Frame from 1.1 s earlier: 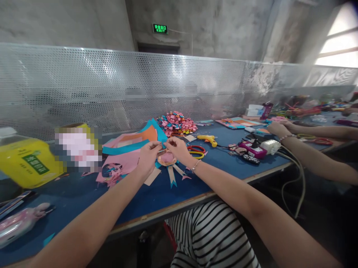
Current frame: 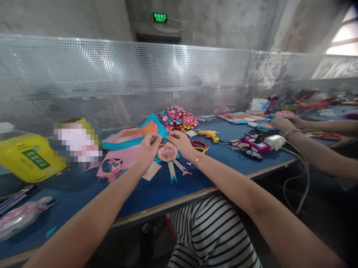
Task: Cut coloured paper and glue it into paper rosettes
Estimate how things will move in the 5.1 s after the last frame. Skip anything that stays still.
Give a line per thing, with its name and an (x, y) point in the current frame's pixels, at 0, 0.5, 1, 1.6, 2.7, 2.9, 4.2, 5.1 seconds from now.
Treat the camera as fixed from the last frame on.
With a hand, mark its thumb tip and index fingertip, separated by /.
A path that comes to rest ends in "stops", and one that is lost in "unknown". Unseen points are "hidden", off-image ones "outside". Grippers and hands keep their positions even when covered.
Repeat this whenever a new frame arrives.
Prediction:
yellow hot glue gun: (209, 134) (209, 134) (209, 134) (207, 132) (189, 120) (185, 123) (199, 128) (213, 137)
small blue paper strip: (164, 139) (166, 140) (166, 140) (159, 141) (166, 140) (166, 141) (162, 141) (156, 143)
left hand: (164, 138)/(161, 140) (168, 139)/(165, 143) (168, 139)/(165, 143) (161, 138)/(158, 141) (167, 142)/(163, 144) (167, 142)/(164, 145) (165, 143)/(162, 141) (158, 142)/(157, 143)
right hand: (165, 137)/(168, 139) (166, 137)/(169, 137) (166, 136)/(169, 137) (204, 133)/(211, 130) (190, 128)/(192, 118) (188, 129)/(189, 120) (198, 133)/(204, 124) (170, 153)/(172, 149)

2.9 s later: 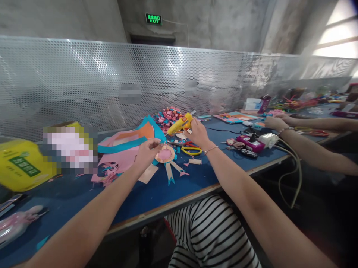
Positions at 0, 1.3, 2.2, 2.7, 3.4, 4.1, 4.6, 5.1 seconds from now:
yellow hot glue gun: (182, 124) (196, 128) (210, 137) stops
pink, cream and blue paper rosette: (164, 154) (164, 154) (164, 156) (164, 154) (164, 149) (166, 151) (175, 147) (175, 146)
small blue paper strip: (163, 142) (159, 143) (153, 145) (151, 142) (151, 141) (153, 140) (161, 144) (163, 146)
left hand: (164, 144)/(161, 147) (163, 144)/(159, 143) (155, 144)/(154, 144) (150, 142)/(146, 140) (149, 140)/(143, 139) (154, 141)/(149, 139) (162, 143)/(161, 141) (165, 145)/(163, 144)
right hand: (185, 130)/(186, 120) (195, 133)/(200, 125) (168, 154)/(169, 150) unknown

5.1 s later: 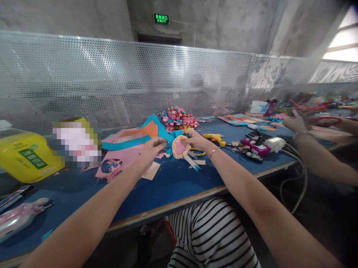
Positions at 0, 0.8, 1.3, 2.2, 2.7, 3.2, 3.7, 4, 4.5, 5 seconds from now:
pink, cream and blue paper rosette: (181, 146) (180, 145) (179, 141) (172, 134) (174, 134) (175, 139) (176, 142) stops
left hand: (169, 144)/(167, 143) (167, 142)/(167, 140) (168, 146)/(166, 138) (162, 146)/(168, 140) (165, 146)/(167, 137) (170, 144)/(166, 139) (165, 136)/(161, 139) (164, 137)/(159, 139) (165, 136)/(159, 139) (173, 142)/(166, 139)

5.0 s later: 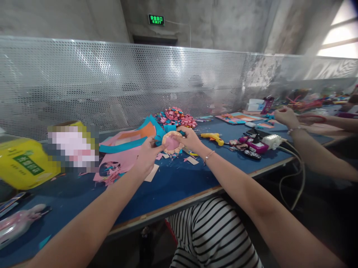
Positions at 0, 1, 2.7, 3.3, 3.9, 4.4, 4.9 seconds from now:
yellow hot glue gun: (213, 137) (213, 137) (213, 137) (204, 135) (205, 120) (182, 127) (181, 127)
pink, cream and blue paper rosette: (172, 143) (170, 140) hidden (167, 156) stops
small blue paper strip: hidden hidden (141, 142) (152, 143) (155, 148) (163, 147) (162, 147)
left hand: (170, 143)/(164, 140) (167, 143)/(161, 137) (146, 144)/(140, 141) (153, 145)/(151, 147) (161, 144)/(157, 145) (167, 146)/(164, 150) (166, 145)/(164, 149)

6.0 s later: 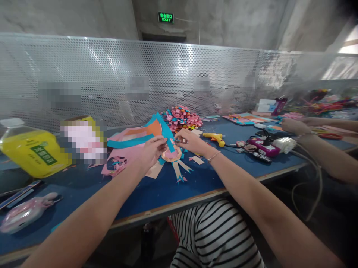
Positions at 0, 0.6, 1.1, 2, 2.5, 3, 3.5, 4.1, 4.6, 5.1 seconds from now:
yellow hot glue gun: (214, 137) (214, 137) (214, 137) (214, 137) (214, 137) (214, 137) (209, 126) (205, 119) (192, 124) (191, 125)
left hand: (169, 140)/(165, 141) (172, 141)/(170, 143) (171, 143)/(172, 144) (174, 143)/(171, 144) (175, 144)/(172, 145) (179, 144)/(172, 145) (173, 139)/(167, 140) (174, 143)/(170, 145) stops
right hand: (178, 144)/(175, 140) (171, 141)/(175, 142) (170, 140)/(176, 139) (172, 137)/(177, 136) (173, 137)/(177, 136) (174, 136)/(178, 136) (198, 133)/(201, 129) (207, 130)/(207, 124) (195, 130)/(197, 124) (196, 130)/(197, 125)

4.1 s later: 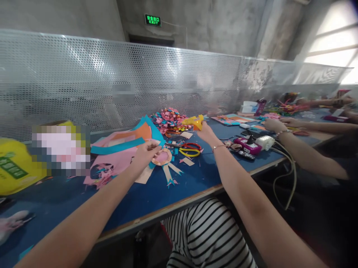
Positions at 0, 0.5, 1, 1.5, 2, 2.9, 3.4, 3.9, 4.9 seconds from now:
yellow hot glue gun: (195, 121) (182, 127) (181, 127) (182, 129) (200, 136) (206, 139) stops
pink, cream and blue paper rosette: (162, 157) (162, 157) (162, 157) (162, 157) (162, 157) (162, 157) (162, 158) (163, 151) (166, 151)
small blue paper strip: (162, 144) (163, 143) (162, 143) (161, 143) (162, 142) (166, 137) (177, 132) (179, 133) (171, 138)
left hand: (164, 146)/(160, 149) (166, 147)/(161, 150) (165, 146)/(160, 149) (164, 145)/(159, 148) (163, 146)/(162, 142) (170, 153)/(170, 142) (163, 159)/(158, 159) (159, 152)/(159, 146) (163, 150)/(158, 138)
right hand: (197, 132)/(196, 126) (184, 133)/(187, 127) (186, 132)/(186, 128) (184, 135)/(187, 129) (199, 137)/(197, 135) (169, 139)/(173, 140) (178, 134)/(183, 133) (181, 134)/(185, 132) (173, 142)/(172, 137)

